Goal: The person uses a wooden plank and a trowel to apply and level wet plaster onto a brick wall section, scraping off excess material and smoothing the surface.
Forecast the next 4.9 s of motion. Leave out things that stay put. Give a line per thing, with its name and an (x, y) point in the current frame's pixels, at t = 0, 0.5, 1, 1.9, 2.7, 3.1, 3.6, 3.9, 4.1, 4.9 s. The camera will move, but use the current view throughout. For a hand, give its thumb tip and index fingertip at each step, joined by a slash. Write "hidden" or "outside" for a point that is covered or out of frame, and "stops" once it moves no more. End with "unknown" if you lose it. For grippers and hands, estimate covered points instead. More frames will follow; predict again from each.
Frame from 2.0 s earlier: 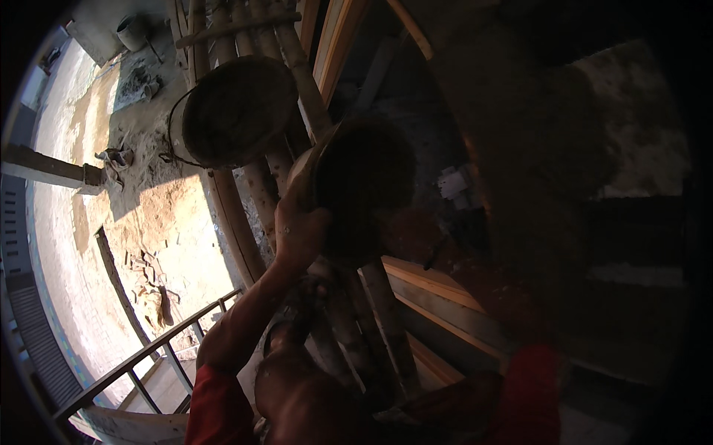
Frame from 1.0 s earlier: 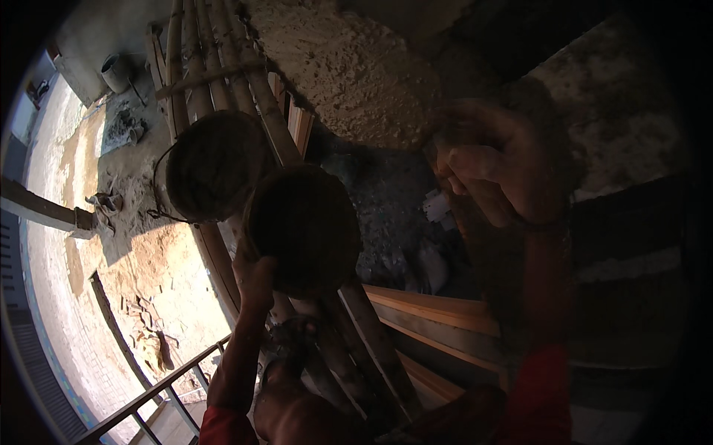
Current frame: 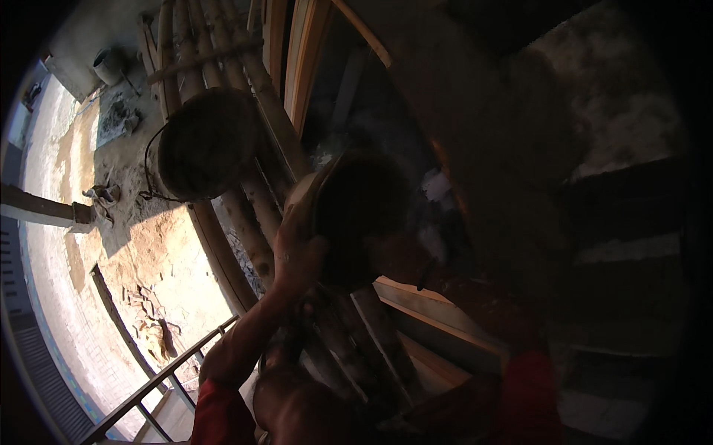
mortar-coated black bucket: (351, 220) (338, 211) (322, 216) (428, 247) (363, 228) (356, 252) (417, 260) (429, 256) (428, 247) (354, 244)
wooden-handled steel trowel: (392, 181) (383, 189) (483, 90) (419, 248) (456, 327) (599, 195) (478, 240) (413, 259) (419, 248) (575, 229)
left hand: (318, 240)/(314, 190) (304, 237)/(293, 198) (285, 248)/(277, 208) (387, 262)/(393, 212) (315, 266)/(310, 219) (314, 276)/(311, 230) (387, 272)/(392, 225) (391, 271)/(396, 221) (384, 266)/(382, 212) (305, 276)/(296, 220)
right hand: (379, 254)/(373, 243) (422, 230)/(428, 201) (510, 152)/(502, 138) (430, 287)/(424, 270) (539, 336)/(536, 300) (604, 259)/(607, 237) (454, 277)/(448, 259) (430, 296)/(429, 279) (445, 283)/(448, 264) (614, 272)/(607, 243)

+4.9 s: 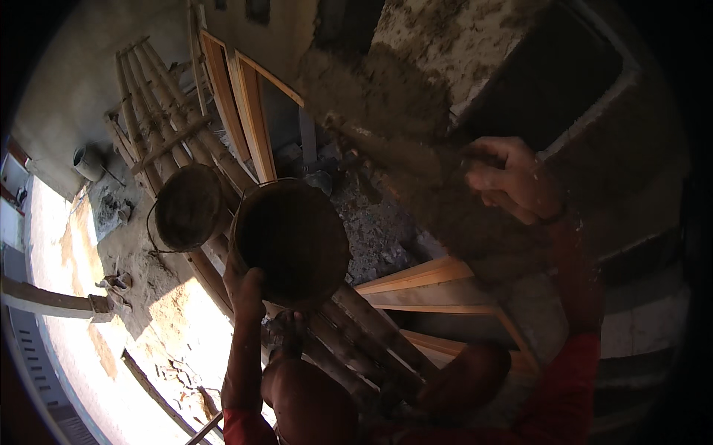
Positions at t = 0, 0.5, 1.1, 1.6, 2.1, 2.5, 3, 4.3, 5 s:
mortar-coated black bucket: (290, 244) (340, 231) (401, 236) (360, 221) (300, 240) (313, 236) (394, 207) (322, 232) (367, 205)
wooden-handled steel trowel: (418, 159) (410, 232) (399, 228) (390, 225) (350, 186) (497, 69) hidden (544, 43) (403, 240)
left hand: (259, 272)/(247, 238) (302, 250)/(296, 204) (359, 245)/(356, 193) (310, 246)/(305, 196) (264, 265)/(247, 227) (276, 264)/(264, 222) (352, 222)/(342, 165) (276, 253)/(265, 204) (325, 241)/(308, 192)
right hand: (483, 173)/(474, 154) (461, 236)/(456, 211) (408, 271)/(402, 255) (428, 250)/(426, 223) (486, 189)/(456, 154) (533, 103)/(520, 81) (439, 216)/(436, 206) (578, 85)/(568, 70) (407, 254)/(404, 246)

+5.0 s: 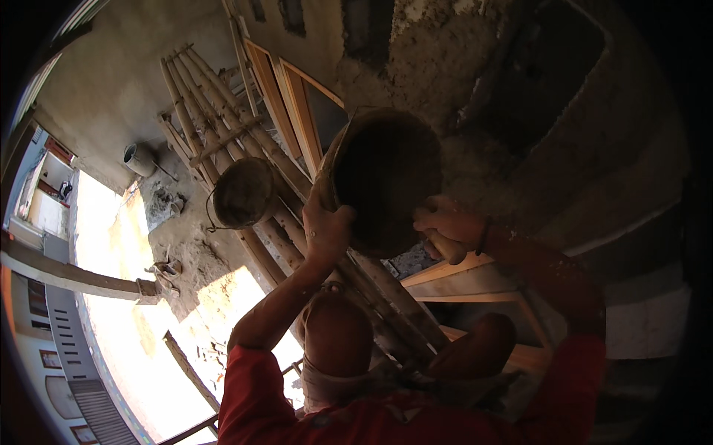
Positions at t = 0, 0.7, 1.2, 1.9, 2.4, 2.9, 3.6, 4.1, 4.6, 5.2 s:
mortar-coated black bucket: (381, 182) (392, 182) (401, 183) (376, 167) (325, 174) (331, 191) (371, 175) (382, 179) (385, 181) (375, 175)
wooden-handled steel trowel: (414, 214) hidden hidden (408, 166) (367, 105) (529, 11) (393, 198) hidden hidden hidden
left hand: (348, 209)/(336, 173) (352, 203)/(344, 164) (363, 200)/(356, 158) (339, 188)/(329, 155) (290, 201)/(277, 171) (298, 216)/(285, 183) (339, 211)/(325, 177) (343, 198)/(337, 158) (354, 197)/(347, 161) (339, 194)/(331, 161)
right hand: (416, 224)/(417, 220) (430, 205)/(422, 188) (445, 212)/(440, 200) (443, 193)/(443, 168) (490, 125)/(470, 85) (568, 37)/(556, 19) (395, 213)/(397, 209) (426, 195)/(421, 180) (434, 184)/(429, 170) (412, 221)/(410, 216)

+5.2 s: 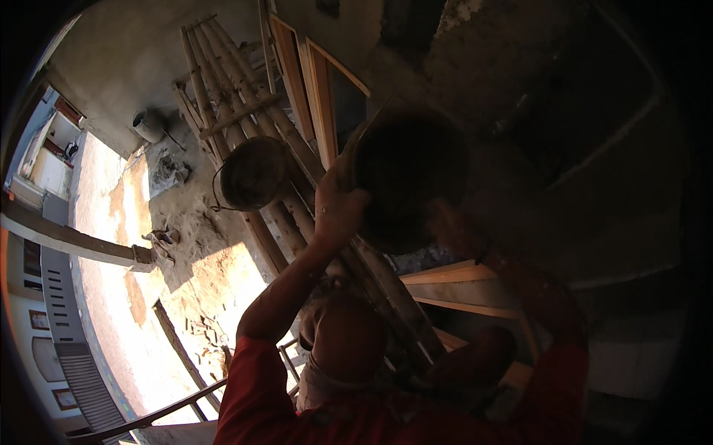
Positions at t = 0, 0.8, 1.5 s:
mortar-coated black bucket: (405, 178) (334, 170) (365, 181)
wooden-handled steel trowel: hidden (384, 116) (506, 138)
left hand: (365, 193)/(359, 155) (301, 199)/(290, 169) (332, 202)/(323, 168)
right hand: (431, 228)/(429, 223) (483, 143)/(465, 106) (533, 144)/(529, 119)

